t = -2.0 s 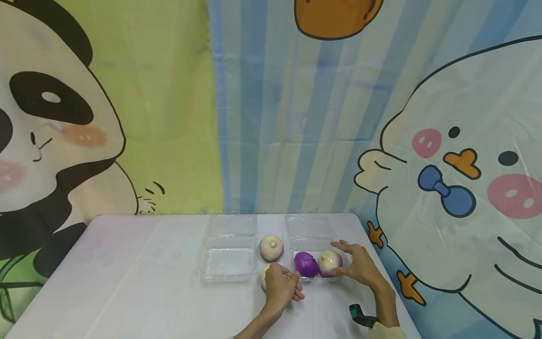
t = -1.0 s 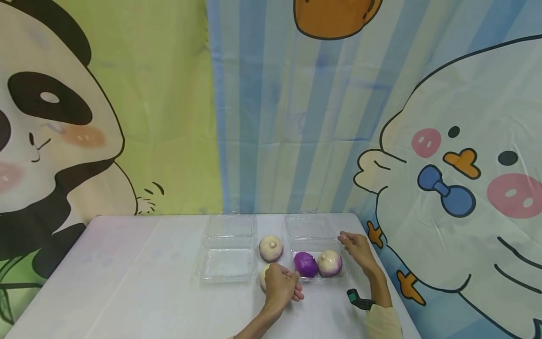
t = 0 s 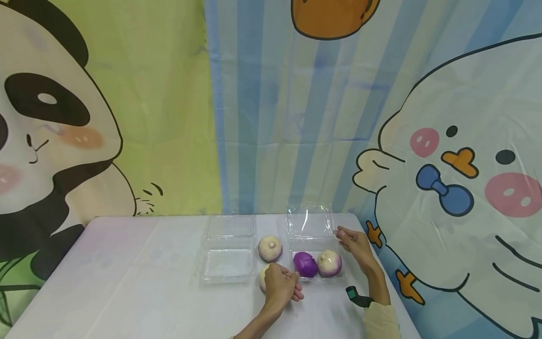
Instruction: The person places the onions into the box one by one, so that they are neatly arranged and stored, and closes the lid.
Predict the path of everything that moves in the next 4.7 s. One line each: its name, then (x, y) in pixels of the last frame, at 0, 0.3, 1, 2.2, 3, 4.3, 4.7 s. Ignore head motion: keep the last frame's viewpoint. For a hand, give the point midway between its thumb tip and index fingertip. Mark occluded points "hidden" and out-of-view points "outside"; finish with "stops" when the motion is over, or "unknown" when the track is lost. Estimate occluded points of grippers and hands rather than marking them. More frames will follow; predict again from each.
right hand: (338, 231) (338, 230) (342, 229) (343, 232) (345, 237) (343, 244) (344, 245)

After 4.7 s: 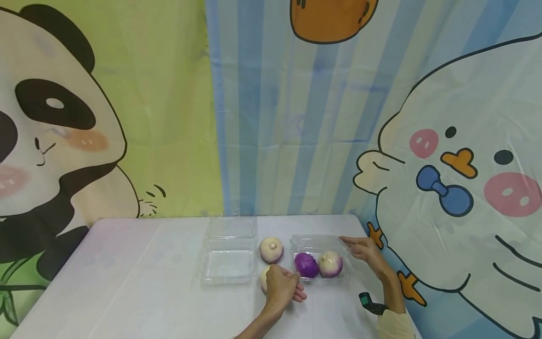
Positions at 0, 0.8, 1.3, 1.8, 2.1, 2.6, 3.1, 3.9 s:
right hand: (344, 246) (344, 246) (344, 248) (344, 249) (346, 243) (352, 251) (349, 268) (348, 275)

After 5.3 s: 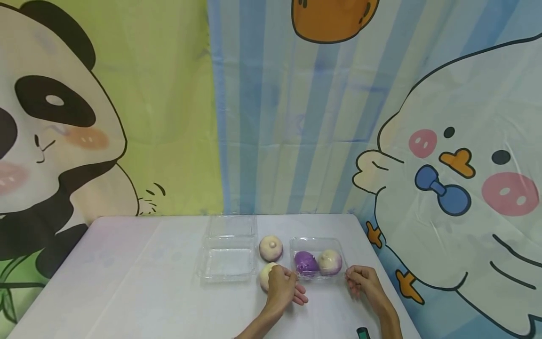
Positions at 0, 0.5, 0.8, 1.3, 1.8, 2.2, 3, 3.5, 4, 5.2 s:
left hand: (296, 279) (296, 279) (296, 278) (297, 277) (301, 274) (298, 274) (245, 253) (195, 255) (192, 263) (194, 267)
right hand: (345, 277) (345, 277) (344, 277) (346, 276) (348, 272) (349, 272) (349, 272) (350, 272) (360, 265) (344, 252)

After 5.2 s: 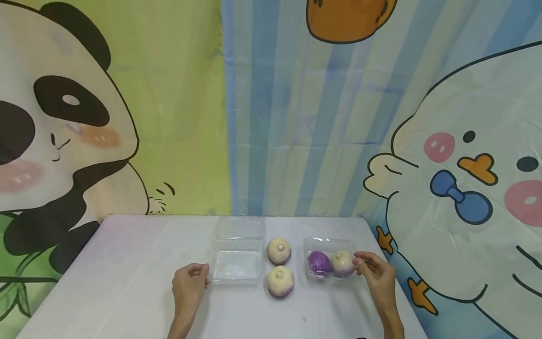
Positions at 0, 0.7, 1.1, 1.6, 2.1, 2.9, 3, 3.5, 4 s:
right hand: (355, 258) (324, 263) (307, 269) (294, 275) (285, 280) (280, 282) stops

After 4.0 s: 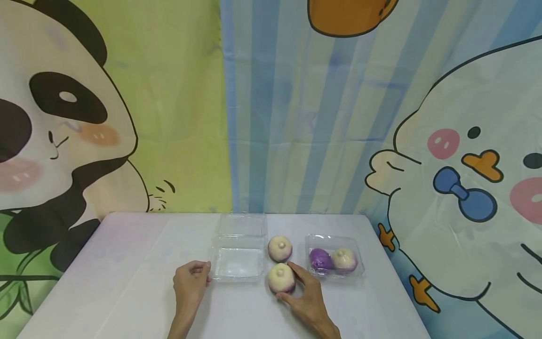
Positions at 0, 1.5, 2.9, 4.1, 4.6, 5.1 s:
cream and purple onion: (282, 279) (285, 274) (281, 269) (275, 263) (272, 263) (270, 261)
right hand: (281, 281) (283, 277) (279, 271) (275, 265) (272, 264) (269, 263)

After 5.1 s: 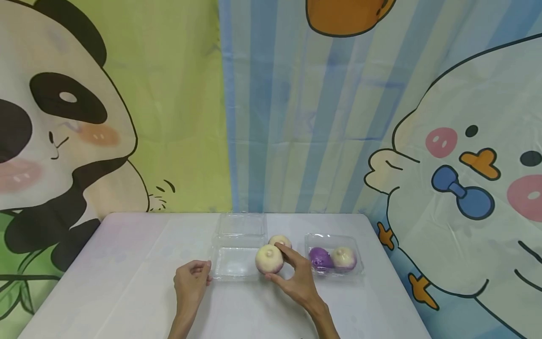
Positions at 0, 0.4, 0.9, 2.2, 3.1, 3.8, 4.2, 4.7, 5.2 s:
cream and purple onion: (269, 260) (267, 259) (265, 257) (256, 255) (250, 257) (251, 257) (248, 256) (246, 258) (242, 258)
right hand: (268, 261) (266, 260) (265, 259) (256, 257) (250, 258) (249, 258) (247, 258) (245, 259) (240, 259)

